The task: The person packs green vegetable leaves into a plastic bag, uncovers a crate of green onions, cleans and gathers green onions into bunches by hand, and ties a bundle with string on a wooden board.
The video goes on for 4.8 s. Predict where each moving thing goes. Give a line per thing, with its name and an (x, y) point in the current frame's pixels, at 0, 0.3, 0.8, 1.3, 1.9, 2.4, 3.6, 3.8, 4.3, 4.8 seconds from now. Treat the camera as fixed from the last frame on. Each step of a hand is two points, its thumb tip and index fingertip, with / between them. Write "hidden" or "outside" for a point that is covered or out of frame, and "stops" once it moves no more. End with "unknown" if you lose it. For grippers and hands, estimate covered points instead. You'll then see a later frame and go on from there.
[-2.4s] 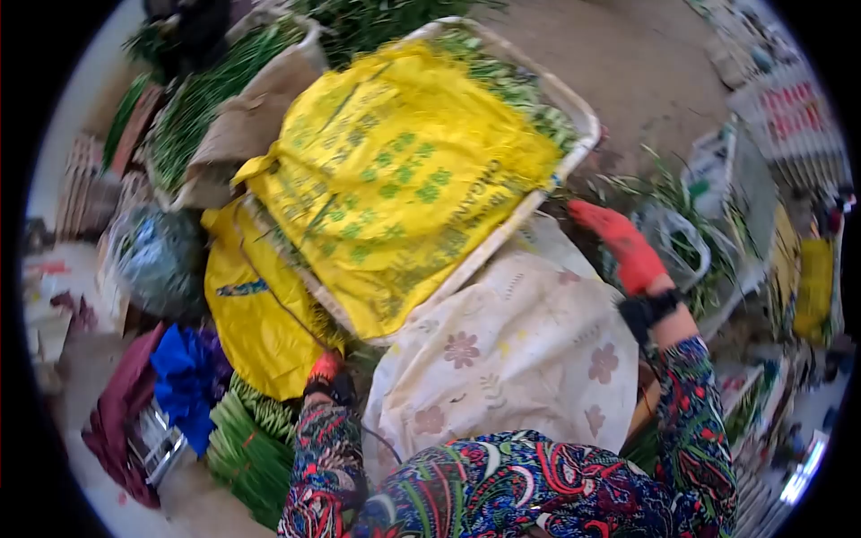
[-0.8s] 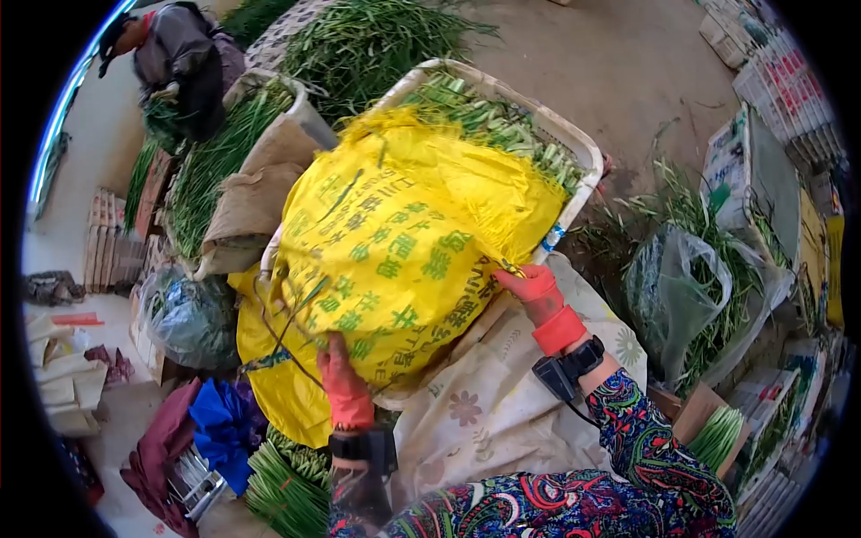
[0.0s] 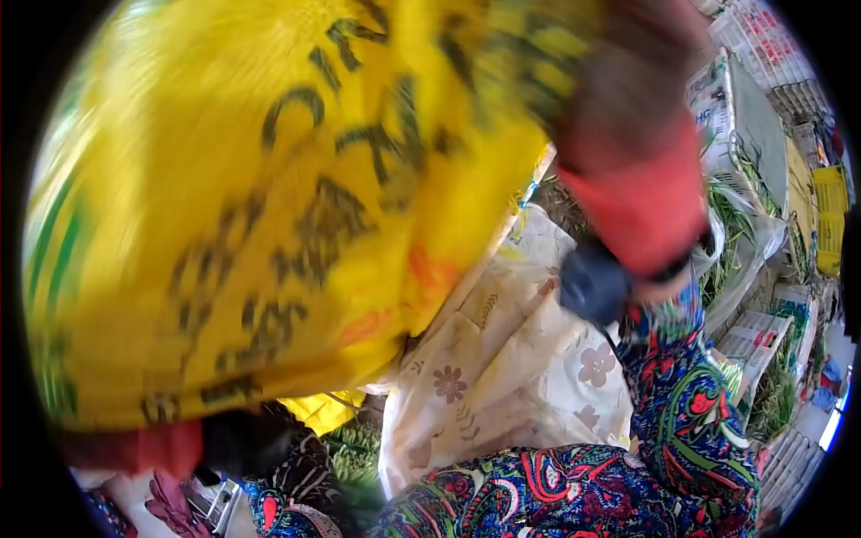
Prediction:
yellow printed woven sack: (269, 202) (336, 195) (352, 216) (356, 232) (304, 337) (307, 391) (372, 497) (321, 471) (208, 394) (207, 464)
left hand: (75, 271)/(76, 236) (148, 237)/(147, 225) (325, 352)/(323, 340) (265, 376)/(239, 369) (131, 446)/(135, 407) (232, 482)/(223, 461) (371, 498)/(436, 484) (304, 429)/(311, 397) (243, 520)/(237, 509) (203, 505)/(193, 500)
right hand: (406, 27)/outside (506, 56)/(479, 23) (448, 228)/(467, 232) (468, 269)/(465, 259) (559, 55)/outside (470, 377)/(453, 370) (448, 470)/(409, 461) (380, 494)/(350, 482) (426, 391)/(380, 379) (458, 364)/(431, 339)

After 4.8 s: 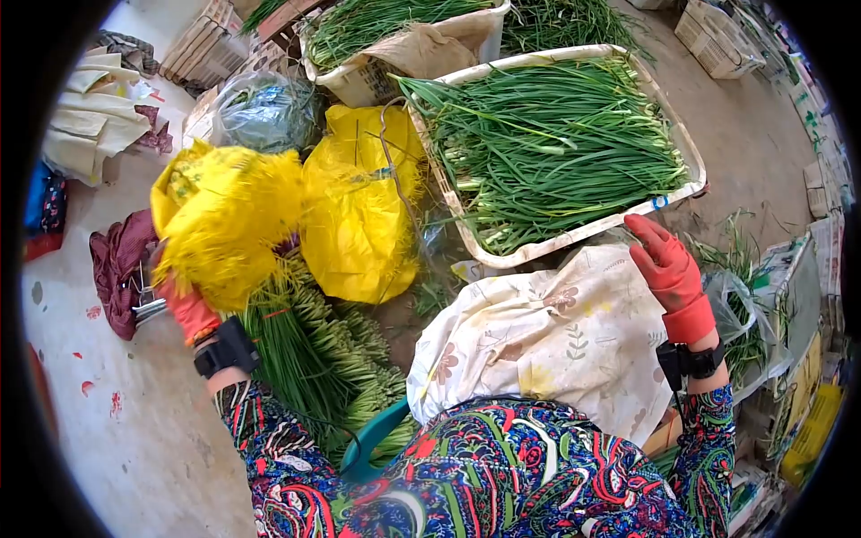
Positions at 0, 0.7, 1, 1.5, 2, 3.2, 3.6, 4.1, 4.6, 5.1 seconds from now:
yellow printed woven sack: (226, 222) (345, 210) (354, 214) (418, 219) stops
bent gray wire: (397, 186) (397, 186) (397, 186) (397, 186) (405, 179) (477, 196) (477, 196) hidden hidden hidden
single green onion: (437, 108) (437, 108) (437, 108) (437, 108) (437, 108) (402, 124) (371, 84) (688, 249) (689, 295) (797, 118)
left hand: (179, 251)/(172, 239) (374, 309)/(375, 306) (380, 281)/(383, 270) (388, 167)/(372, 152) (398, 180)/(392, 187) (379, 102)/(383, 100) (376, 60)/(353, 41) (647, 257)/(691, 228) (744, 299)/(735, 291) unknown
right hand: (636, 252)/(632, 221) (637, 278)/(634, 261) (634, 270)/(630, 254) (661, 272)/(657, 259) (679, 306)/(675, 298) (697, 343)/(692, 340) (704, 310)/(700, 303) (749, 275)/(734, 244) (722, 298)/(706, 299) (778, 308)/(804, 303)

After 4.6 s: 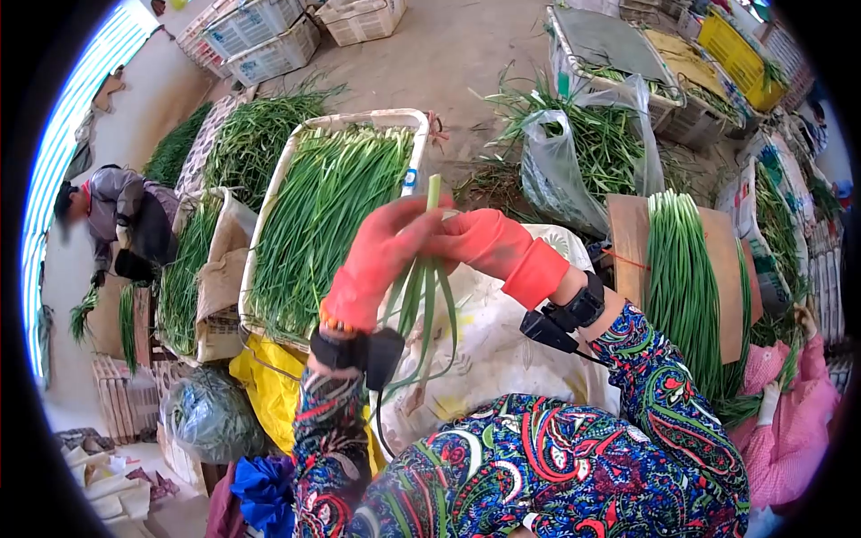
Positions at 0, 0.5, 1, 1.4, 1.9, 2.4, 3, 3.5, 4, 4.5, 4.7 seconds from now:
single green onion: (428, 262) (274, 58) (608, 106) (711, 284) (702, 257) hidden hidden hidden hidden hidden hidden
bunch of green onions: hidden hidden hidden hidden hidden (372, 238) (372, 238) (377, 209) (379, 201) stops
left hand: (435, 215)/(444, 206) (216, 3)/outside outside (662, 161)/(663, 151) (474, 265)/(469, 215) (308, 311)/(306, 295) (360, 163)/(344, 153) (390, 151)/(365, 123) (370, 143)/(351, 116) (364, 141)/(340, 109) (360, 140)/(347, 105)
right hand: (426, 241)/(430, 252) (529, 123)/(548, 73) (665, 216)/(665, 182) (726, 323)/(734, 320) (711, 306)/(728, 285) (489, 229)/(502, 168) (446, 198)/(452, 161) (454, 206)/(461, 190) (429, 169)/(431, 164) (382, 97)/(362, 111) (380, 91)/(355, 105)

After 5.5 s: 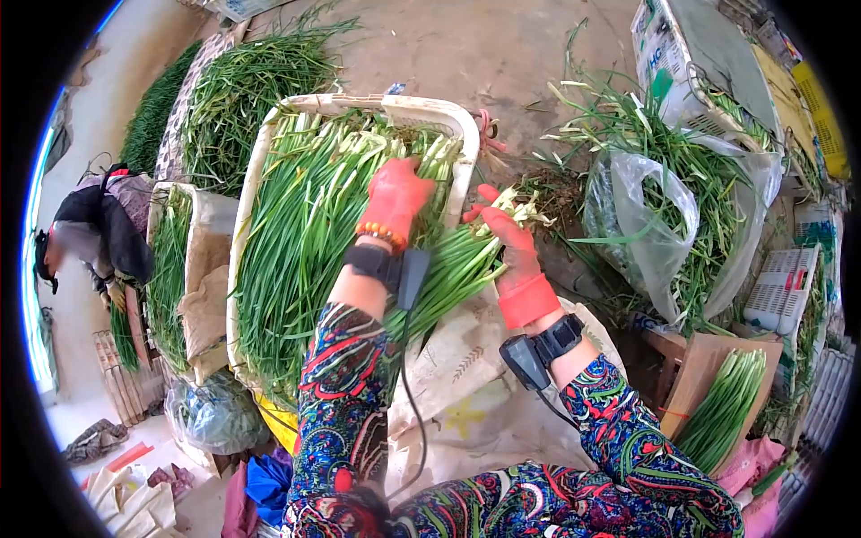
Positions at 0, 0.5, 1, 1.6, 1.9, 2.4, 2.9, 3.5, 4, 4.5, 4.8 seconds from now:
bunch of green onions: (451, 269) (438, 278) (483, 241) (486, 294) (450, 390) (465, 381) (376, 394) (366, 398) (338, 362) (397, 361) (429, 381)
left hand: (428, 182)/(414, 167) (420, 259)/(435, 228) (369, 301)/(375, 292) unknown
right hand: (490, 213)/(482, 191) (422, 240)/(435, 181) (631, 160)/(591, 107) unknown

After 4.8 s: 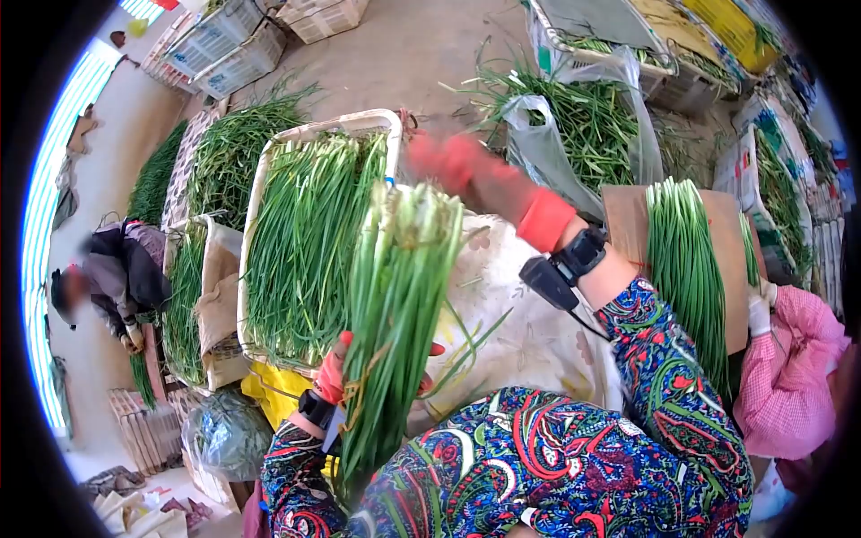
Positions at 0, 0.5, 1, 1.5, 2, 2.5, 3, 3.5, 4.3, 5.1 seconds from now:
bunch of green onions: (394, 316) (354, 242) (439, 189) (461, 196) (427, 259) (435, 258) (441, 257) (432, 267) stops
left hand: (339, 331)/(423, 320) (313, 202)/(372, 197) (386, 190)/(382, 140) (406, 346)/(413, 330) (380, 355)/(380, 351) (392, 356)/(390, 355) (394, 360)/(392, 357) (393, 360)/(390, 357) (393, 359)/(391, 348) (400, 362)/(396, 352)
right hand: (448, 136)/(418, 144) (435, 239)/(403, 250) (442, 155)/(410, 149) (553, 139)/(500, 130) (536, 144)/(525, 136) (644, 23)/(631, 25) (552, 123)/(554, 117) (491, 214)/(479, 174) (487, 146)/(489, 145) (483, 206)/(495, 203)

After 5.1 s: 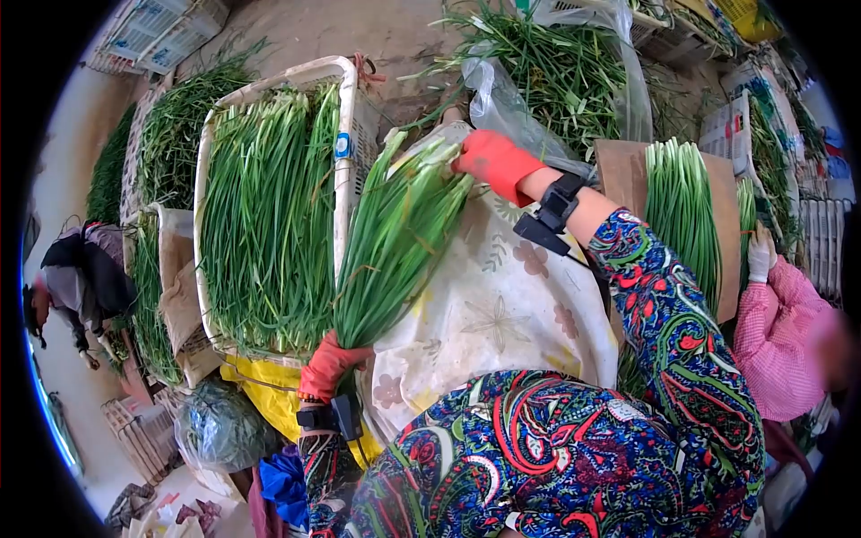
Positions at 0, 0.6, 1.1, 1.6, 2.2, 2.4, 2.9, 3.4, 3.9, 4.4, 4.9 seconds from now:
bunch of green onions: (397, 242) (397, 238) (393, 243) (390, 235) (389, 233) (390, 230) (388, 229) (386, 229) (393, 226) (384, 228) (382, 234)
right hand: (454, 166)/(467, 161) (533, 93)/(515, 87) (446, 166)/(448, 160) (540, 110)/(525, 93) (470, 179)/(477, 173) (516, 99)/(523, 98) (459, 152)/(454, 147) (473, 140)/(467, 134) (475, 113)/(471, 106) (426, 215)/(435, 194) (493, 69)/(453, 78)

